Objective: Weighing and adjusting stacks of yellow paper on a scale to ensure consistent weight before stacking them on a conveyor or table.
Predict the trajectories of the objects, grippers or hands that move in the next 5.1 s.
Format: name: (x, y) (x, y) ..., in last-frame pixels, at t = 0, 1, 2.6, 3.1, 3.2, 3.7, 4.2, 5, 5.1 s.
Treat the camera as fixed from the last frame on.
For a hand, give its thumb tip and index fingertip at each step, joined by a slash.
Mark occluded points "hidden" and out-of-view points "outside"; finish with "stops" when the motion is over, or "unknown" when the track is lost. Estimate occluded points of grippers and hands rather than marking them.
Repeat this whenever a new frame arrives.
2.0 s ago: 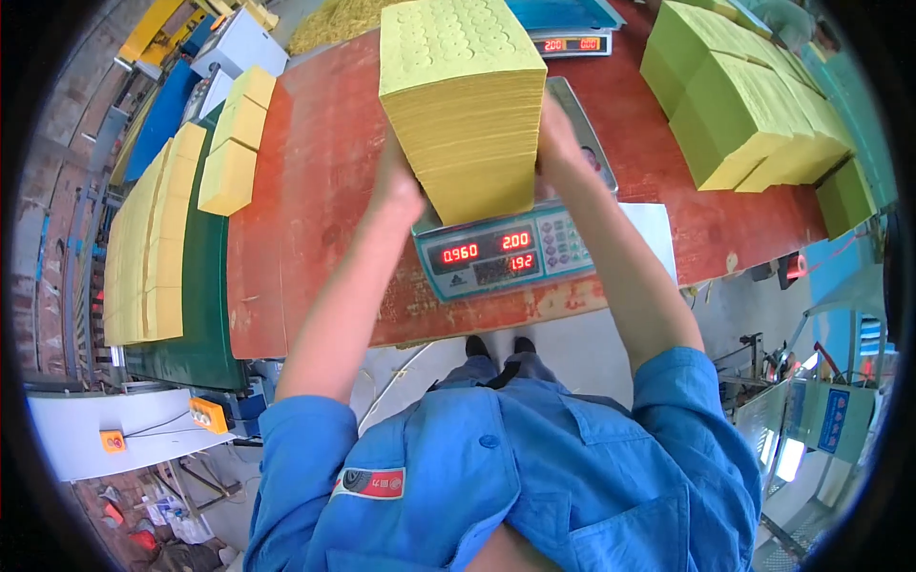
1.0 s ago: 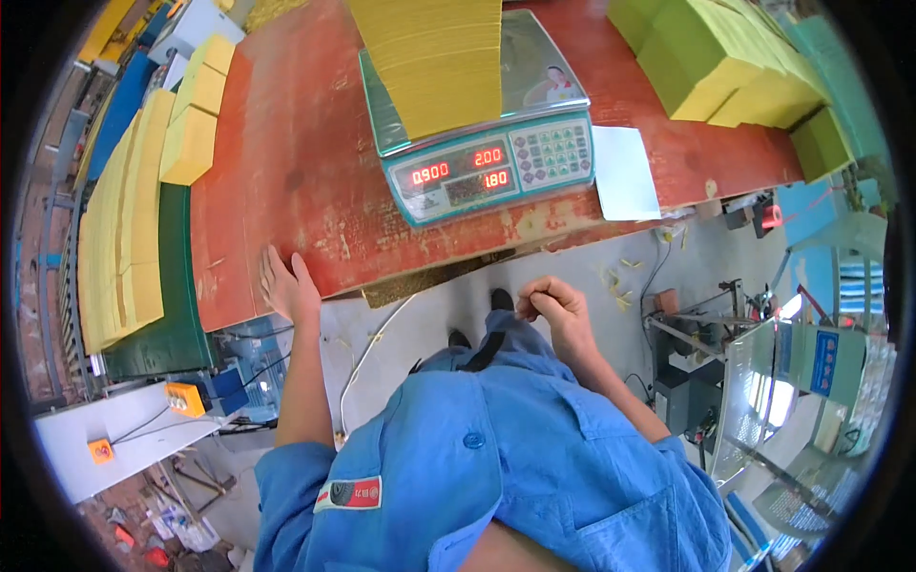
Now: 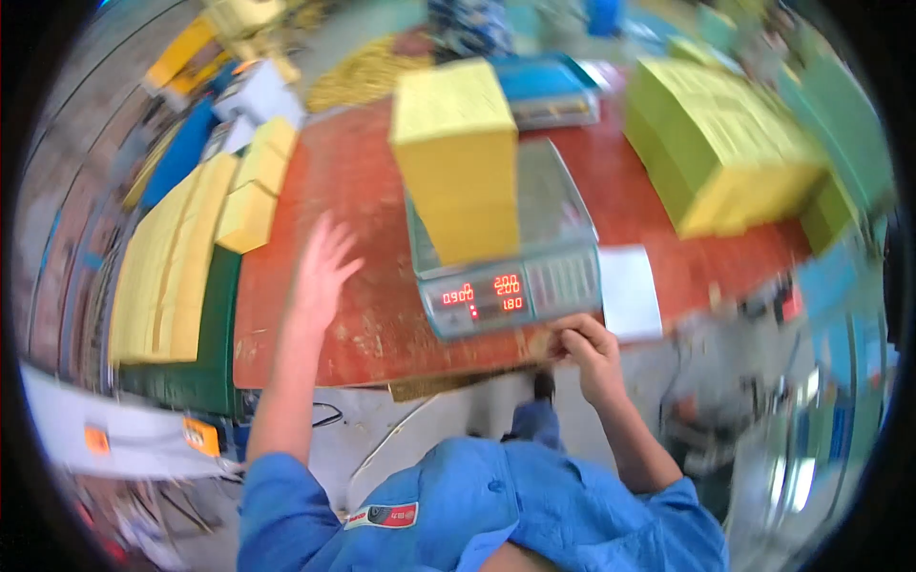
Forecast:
tall yellow paper stack: (458, 160) (513, 195) (797, 264) (791, 257) (797, 248) (816, 230) (819, 223) stops
left hand: (317, 236)/(329, 214) (487, 133)/(504, 162) (808, 246)/(820, 222) (797, 272)/(820, 258) (802, 265)/(825, 248) (813, 242)/(839, 225) (811, 234)/(838, 226) (806, 244)/(811, 226) (803, 236)/(803, 219)
right hand: (567, 333)/(554, 331) (599, 196)/(581, 196) (783, 301)/(772, 292) (762, 322)/(753, 314) (766, 314)/(759, 307) (790, 291)/(785, 292) (787, 261)/(781, 255) (789, 269)/(785, 262) (785, 279)/(783, 273)

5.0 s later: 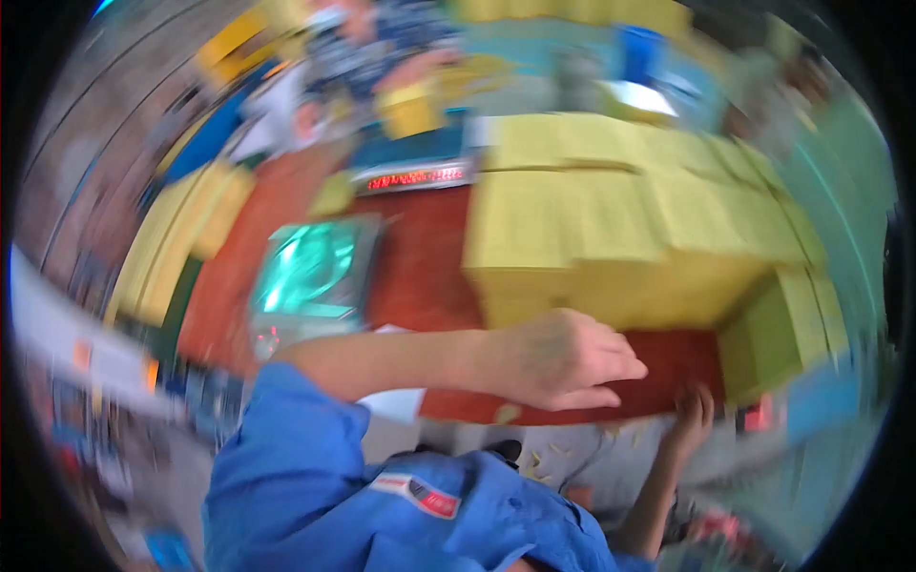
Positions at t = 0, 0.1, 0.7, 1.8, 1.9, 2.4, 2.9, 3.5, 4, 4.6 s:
left hand: (608, 404)/(639, 376) (562, 397)/(585, 368) (88, 398)/(59, 331) (150, 394)/(142, 385) (155, 387)/(146, 375) (161, 403)/(154, 389) (159, 390)/(151, 378) (158, 392)/(151, 381) (164, 395)/(158, 388) (162, 393)/(157, 387)
right hand: (693, 395)/(692, 384) (676, 409)/(674, 401) (287, 430)/(280, 431) (233, 372)/(229, 372) (236, 363)/(233, 362) (227, 364)/(224, 357) (201, 364)/(197, 360) (159, 382)/(152, 376) stops

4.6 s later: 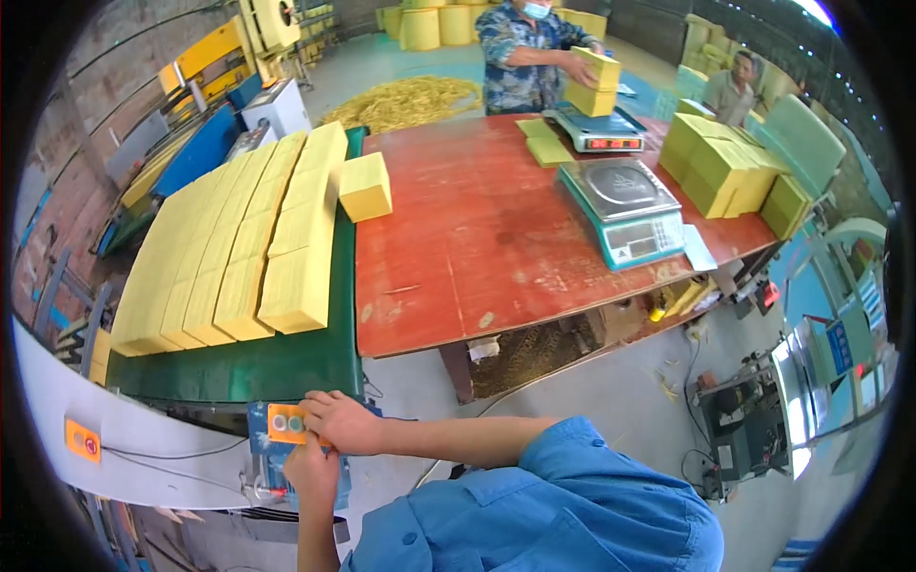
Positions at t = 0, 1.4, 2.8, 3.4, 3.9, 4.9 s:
yellow paper block: (293, 290) (293, 290) (293, 290) (293, 290) (293, 290) (560, 294)
left hand: (333, 446)/(318, 438) (335, 445)/(315, 433) (337, 448)/(314, 436) (335, 449)/(307, 429) (324, 442)/(303, 430) (579, 295)/(557, 258)
right hand: (322, 437)/(312, 423) (322, 433)/(315, 422) (323, 435)/(315, 422) (320, 434)/(313, 423) (411, 373)/(382, 355) (595, 291)/(590, 284)

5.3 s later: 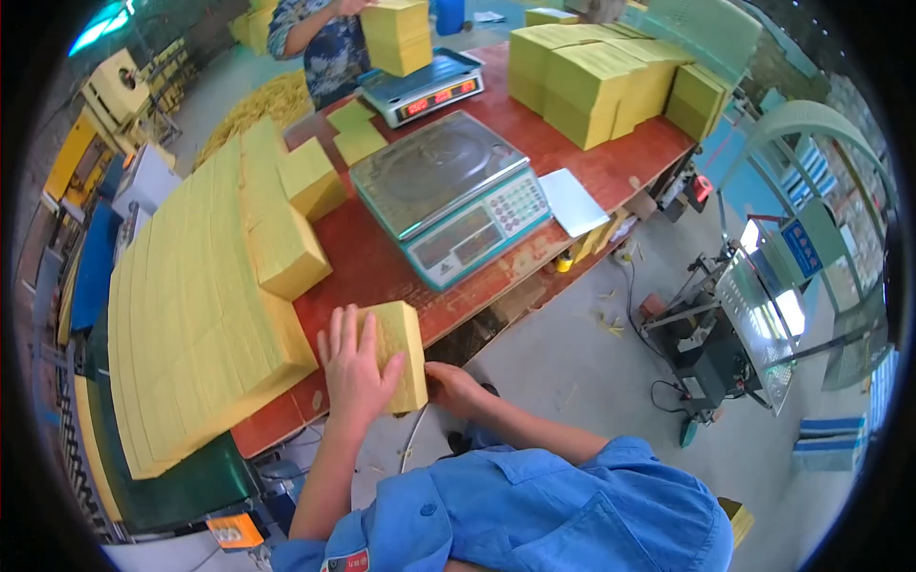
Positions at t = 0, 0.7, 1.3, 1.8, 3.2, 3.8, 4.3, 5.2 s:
yellow paper block: (386, 357) (430, 172) (432, 146) (435, 156) stops
yellow paper block: (289, 255) (289, 255) (289, 255) (279, 264) (349, 316) (353, 343) (356, 373) (409, 82)
left hand: (395, 357)/(367, 316) (397, 182)/(408, 168) (386, 213)/(402, 208) (307, 246)/(263, 246) (372, 334)/(352, 291) (355, 412)/(345, 400) (350, 406)/(346, 386) (375, 67)/(378, 89)
right hand: (425, 364)/(411, 369) (477, 161)/(467, 139) (429, 142)/(411, 128) (413, 169)/(396, 147) (315, 293)/(302, 278) (355, 319)/(369, 311) (379, 368)/(395, 352) (442, 71)/(426, 85)

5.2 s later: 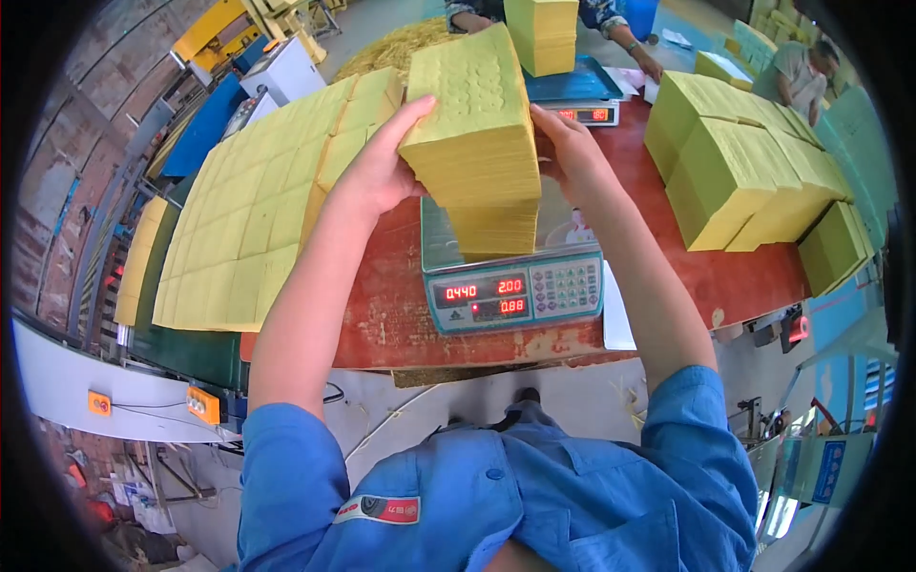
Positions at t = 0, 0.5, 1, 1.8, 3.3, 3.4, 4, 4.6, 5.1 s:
yellow paper block: (472, 122) (480, 139) (490, 142) (511, 139) stops
left hand: (424, 100)/(446, 114) (446, 111)/(456, 128) (428, 134)/(453, 140) (369, 296)/(380, 278) (402, 316)/(415, 309) (408, 305)/(421, 297) (428, 165)/(420, 151) (447, 161)/(442, 159) (452, 150)/(447, 150)
right hand: (533, 111)/(517, 117) (538, 138)/(525, 143) (553, 142)/(542, 141) (615, 260)/(596, 254) (562, 381)/(550, 387) (566, 375)/(554, 381) (546, 356)/(532, 367) (508, 337)/(497, 344) (515, 336)/(502, 339)

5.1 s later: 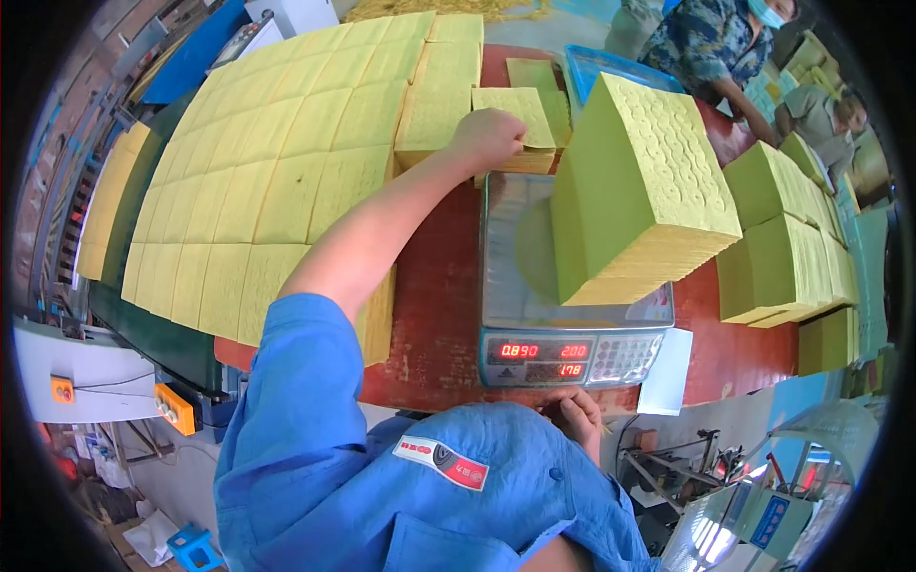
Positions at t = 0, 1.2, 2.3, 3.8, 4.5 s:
thin bunch of yellow paper sheets: (512, 117) (508, 317) (660, 126) hidden (644, 134)
left hand: (519, 147)/(510, 143) (483, 355)/(490, 343) (621, 100)/(607, 127) (386, 357)/(401, 394) (461, 292)/(472, 326)
right hand: (566, 401)/(551, 401) (568, 365)/(536, 364) (699, 148)/(702, 121) unknown

